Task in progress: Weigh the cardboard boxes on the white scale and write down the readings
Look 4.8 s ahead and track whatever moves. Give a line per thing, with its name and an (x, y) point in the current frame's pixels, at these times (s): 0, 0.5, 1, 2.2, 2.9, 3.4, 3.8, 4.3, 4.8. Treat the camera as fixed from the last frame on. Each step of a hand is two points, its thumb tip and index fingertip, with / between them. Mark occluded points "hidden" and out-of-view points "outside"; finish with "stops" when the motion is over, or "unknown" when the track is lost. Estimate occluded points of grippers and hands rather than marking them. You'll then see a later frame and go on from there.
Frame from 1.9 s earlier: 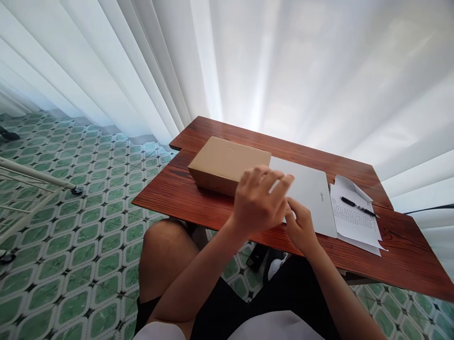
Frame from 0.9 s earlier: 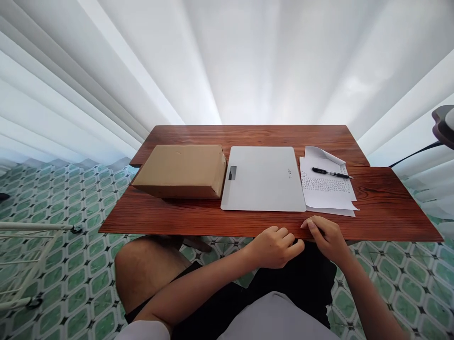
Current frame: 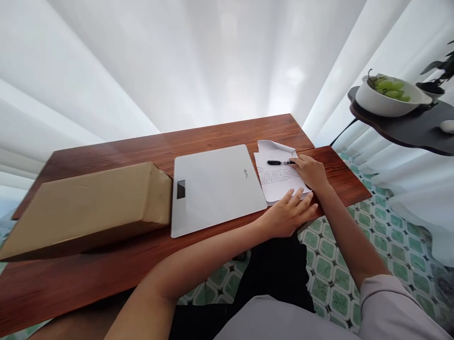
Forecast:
black pen: (282, 162) (309, 158) (319, 175) (316, 172) (316, 172) (315, 171) (316, 171) (322, 170) (292, 167)
left hand: (302, 220)/(316, 205) (301, 220)/(310, 205) (301, 222)/(305, 208) (301, 221)/(303, 208) (302, 221)/(301, 210) (301, 221)/(302, 209) stops
right hand: (293, 163)/(291, 161) (301, 165)/(303, 166) (294, 172)/(303, 179) (292, 169)/(298, 178) (294, 170)/(299, 178) (294, 169)/(299, 177) (294, 170)/(298, 177) (301, 163)/(303, 173) (302, 167)/(303, 161)

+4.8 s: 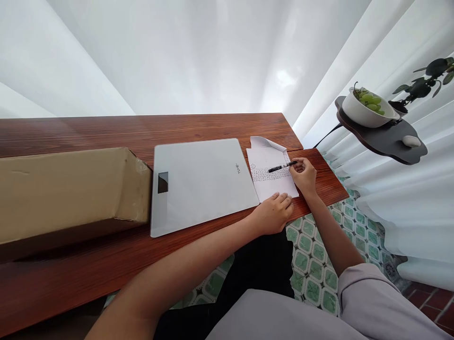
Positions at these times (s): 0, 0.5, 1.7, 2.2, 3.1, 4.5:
brown cardboard box: (71, 198) (71, 198) (71, 198) (71, 198) (71, 198) (25, 215)
left hand: (289, 219)/(292, 205) (290, 219)/(290, 206) (222, 240)/(222, 236) (195, 244)/(195, 244) outside outside
right hand: (291, 166)/(293, 161) (292, 167)/(288, 164) (295, 171)/(291, 172) (297, 170)/(294, 170) (118, 213)/(135, 169) (102, 229)/(100, 188)

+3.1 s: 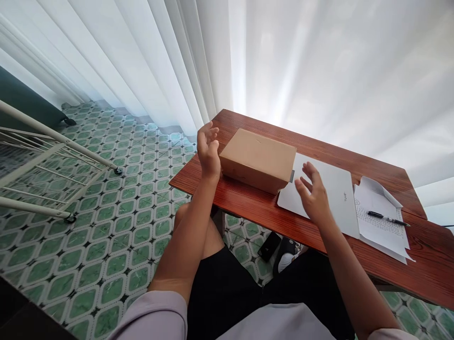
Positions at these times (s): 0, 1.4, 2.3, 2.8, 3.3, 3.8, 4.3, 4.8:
brown cardboard box: (258, 161) (257, 159) (277, 153) (335, 161) (347, 178) (345, 181) (349, 182) (349, 182)
left hand: (218, 141)/(213, 125) (240, 169)/(234, 135) (258, 165)/(248, 126) (314, 168)/(303, 133) (329, 184)/(310, 148) (328, 190)/(308, 153) (329, 188)/(309, 151) (335, 329)/(329, 306)
right hand: (295, 179)/(305, 161) (274, 182)/(280, 161) (299, 180)/(308, 155) (360, 188)/(361, 166) (372, 204)/(372, 182) (368, 208)/(372, 183) (395, 204)/(393, 185) (339, 243)/(337, 257)

